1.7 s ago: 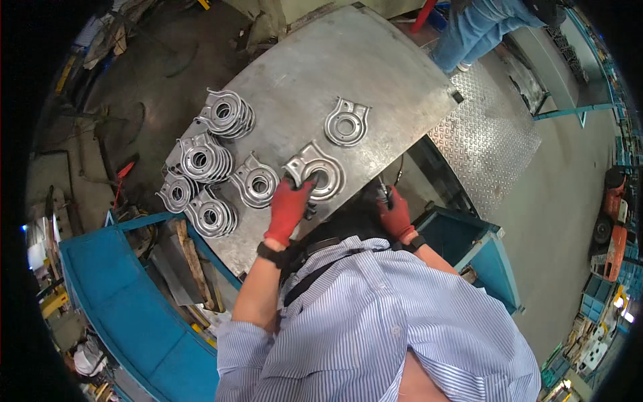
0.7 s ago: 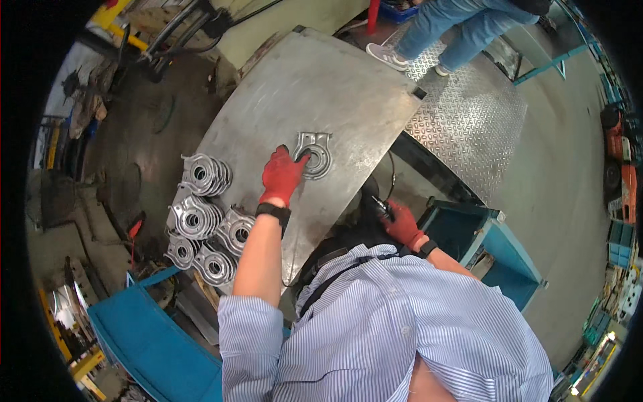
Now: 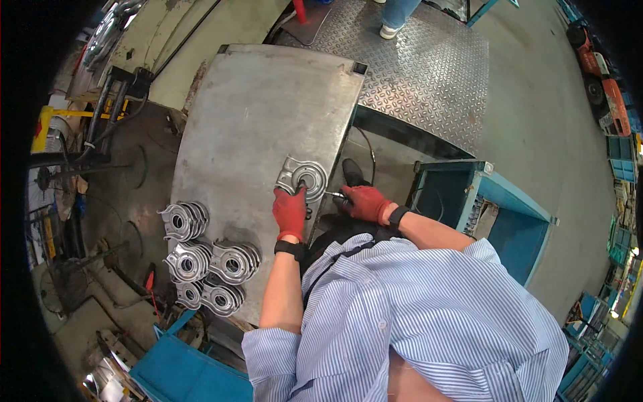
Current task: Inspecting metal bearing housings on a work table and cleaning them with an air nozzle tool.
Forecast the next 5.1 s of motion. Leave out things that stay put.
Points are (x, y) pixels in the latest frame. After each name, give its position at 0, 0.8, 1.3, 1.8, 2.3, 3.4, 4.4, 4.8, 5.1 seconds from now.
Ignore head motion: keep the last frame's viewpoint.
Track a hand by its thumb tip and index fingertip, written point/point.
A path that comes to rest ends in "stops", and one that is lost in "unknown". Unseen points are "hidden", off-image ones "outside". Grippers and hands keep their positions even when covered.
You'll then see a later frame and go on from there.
air nozzle tool: (342, 197) (338, 197) (339, 198) (363, 171) (358, 179) (413, 148) (399, 144) (397, 161) (395, 163)
metal bearing housing: (304, 179) (304, 179) (306, 178) (295, 181) (226, 264) hidden hidden (229, 263) (229, 263)
metal bearing housing: hidden hidden hidden hidden hidden outside (140, 18) (240, 122) (276, 149)
metal bearing housing: hidden hidden hidden hidden hidden (132, 1) (137, 26) (241, 128) (276, 153)
left hand: (305, 187)/(282, 190) (305, 186)/(282, 189) (307, 186)/(283, 189) (297, 188)/(275, 194) (235, 274)/(213, 276) outside (140, 17)/(139, 15) (230, 139)/(234, 130) (281, 168)/(290, 162)
right hand: (345, 206)/(344, 191) (339, 207)/(340, 192) (340, 206)/(339, 189) (358, 181)/(361, 166) (355, 190)/(357, 175) (408, 147)/(413, 148) (401, 153)/(406, 151) (393, 165)/(397, 159) (391, 167)/(396, 159)

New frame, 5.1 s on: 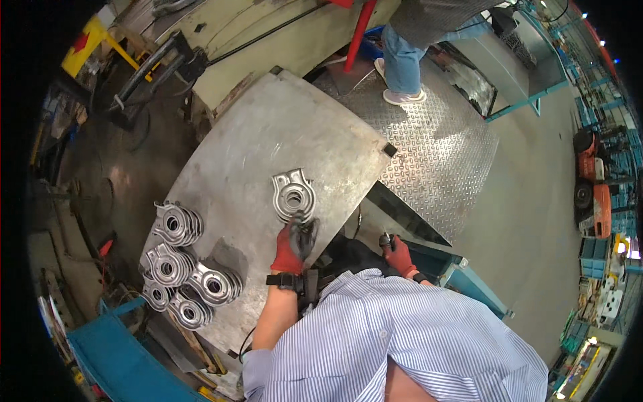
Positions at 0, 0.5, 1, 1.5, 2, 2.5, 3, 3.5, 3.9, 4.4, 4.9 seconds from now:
air nozzle tool: (388, 241) (388, 241) (366, 250) (326, 269) (318, 268) (318, 269) (318, 270) (343, 256) (346, 252) (360, 246) (354, 247)
metal bearing housing: (293, 196) (302, 203) (290, 227) (285, 249) (286, 249) (286, 249) (285, 250) (272, 263) (204, 282) (209, 286) (209, 286)
metal bearing housing: (294, 202) (302, 209) (302, 209) (302, 209) (302, 209) (302, 209) (302, 209) (302, 209) (302, 209) (302, 209) (308, 211)
left hand: (292, 216)/(301, 213) (293, 212)/(281, 212) (286, 239)/(279, 242) (286, 256)/(277, 264) (284, 255)/(273, 259) (283, 257)/(272, 261) (284, 256)/(274, 258) (267, 269)/(260, 270) (202, 291)/(198, 293) (233, 268)/(218, 264) (305, 216)/(282, 214)
right hand: (383, 244)/(389, 238) (379, 245)/(387, 234) (360, 257)/(362, 244) (327, 278)/(329, 260) (319, 279)/(320, 262) (318, 279)/(319, 266) (317, 279)/(318, 264) (336, 264)/(342, 248) (341, 261)/(345, 244) (355, 254)/(362, 238) (352, 255)/(356, 239)

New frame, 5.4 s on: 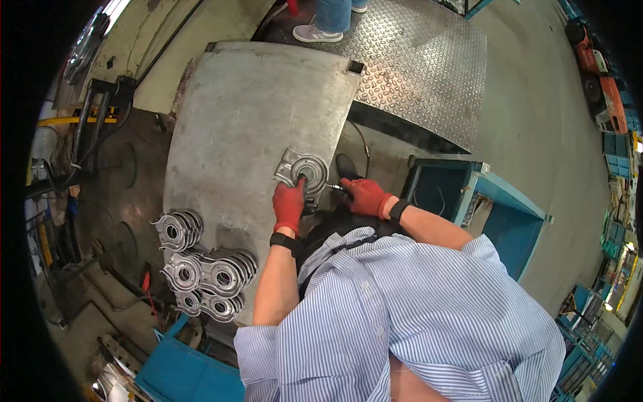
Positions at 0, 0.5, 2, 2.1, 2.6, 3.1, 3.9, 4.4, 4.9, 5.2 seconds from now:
air nozzle tool: (342, 190) (339, 189) (339, 191) (339, 191) (340, 186) (357, 171) (394, 144) (415, 145) (407, 149) (406, 147)
metal bearing housing: (304, 172) (304, 171) (302, 172) (302, 172) (304, 171) (243, 210) (224, 221) stops
metal bearing housing: hidden hidden hidden hidden hidden hidden hidden (91, 46) (85, 58) (89, 51)
left hand: (304, 178)/(290, 186) (305, 177)/(291, 186) (301, 177)/(287, 188) (301, 177)/(287, 188) (305, 177)/(293, 186) (244, 214)/(233, 226) (95, 53)/(82, 67) unknown
right hand: (343, 200)/(341, 184) (342, 202)/(341, 183) (338, 203)/(337, 183) (337, 203)/(337, 183) (341, 195)/(343, 180) (353, 179)/(354, 162) (388, 147)/(392, 142) (408, 147)/(415, 141) (402, 151)/(410, 142) (401, 149)/(406, 144)

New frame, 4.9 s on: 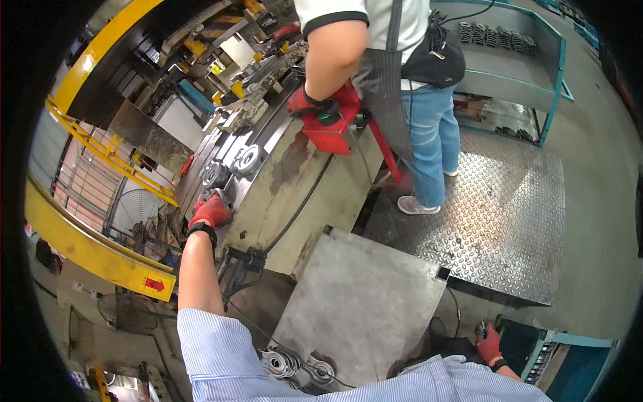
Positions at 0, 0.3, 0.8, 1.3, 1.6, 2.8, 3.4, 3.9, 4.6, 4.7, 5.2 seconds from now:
air nozzle tool: (482, 331) (482, 329) (480, 327) (479, 323) (488, 321) (465, 338) (425, 382) (408, 382) stops
metal bearing housing: (215, 200) (220, 202) (229, 206) (292, 291) (333, 311) (366, 334) (379, 368) stops
metal bearing housing: (217, 203) (222, 205) (231, 210) (296, 298) (337, 315) (370, 334) stops
metal bearing housing: (219, 206) (224, 208) (234, 214) (300, 305) (341, 321) (370, 339) stops
left hand: (226, 217)/(211, 192) (237, 226)/(216, 187) (241, 224)/(223, 197) (273, 292)/(284, 280) (326, 322)/(328, 311) (356, 336)/(352, 336) (375, 376)/(373, 379) (378, 370)/(371, 376) stops
right hand: (478, 333)/(487, 324) (477, 331)/(484, 326) (476, 332)/(481, 324) (474, 329)/(480, 319) (480, 328)/(485, 321) (457, 345)/(462, 333) (423, 388)/(423, 374) (409, 389)/(410, 376) (406, 390)/(408, 375) stops

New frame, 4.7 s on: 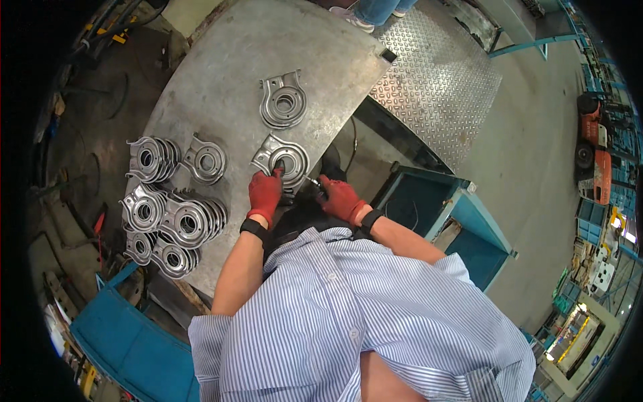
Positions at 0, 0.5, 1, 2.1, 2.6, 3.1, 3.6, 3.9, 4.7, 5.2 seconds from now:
air nozzle tool: (320, 186) (318, 186) (339, 176) (369, 172) (348, 175) (324, 194) (321, 188) stops
metal bearing housing: (283, 161) (283, 161) (268, 163) (198, 166) stops
metal bearing housing: (283, 100) (283, 100) (283, 100) (283, 102) (274, 151) (286, 170) stops
left hand: (281, 169)/(267, 177) (281, 168)/(268, 178) (257, 170)/(253, 177) (267, 103)/(257, 103) (259, 164)/(250, 170) (281, 172)/(270, 175) stops
right hand: (317, 200)/(321, 180) (314, 199)/(319, 181) (332, 184)/(340, 165) (363, 179)/(370, 163) (347, 187)/(351, 168) (326, 203)/(327, 187) (321, 199)/(326, 186) stops

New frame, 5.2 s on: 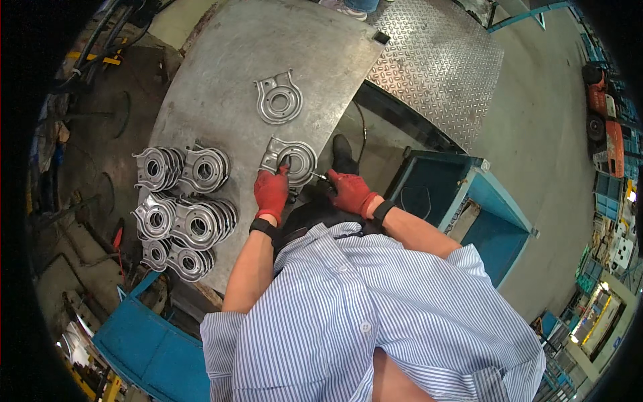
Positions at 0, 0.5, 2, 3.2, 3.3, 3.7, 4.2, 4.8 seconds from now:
air nozzle tool: (328, 181) (339, 168) (350, 155) (332, 151) stops
metal bearing housing: (291, 162) (285, 162) (198, 174) stops
metal bearing housing: (279, 99) (279, 99) (297, 127) stops
left hand: (285, 166)/(275, 166) (270, 171)/(261, 172) (286, 141)/(278, 157) (295, 134)/(279, 142) stops
right hand: (328, 193)/(330, 175) (342, 175)/(347, 156) (351, 166)/(351, 149) (335, 165)/(338, 152) stops

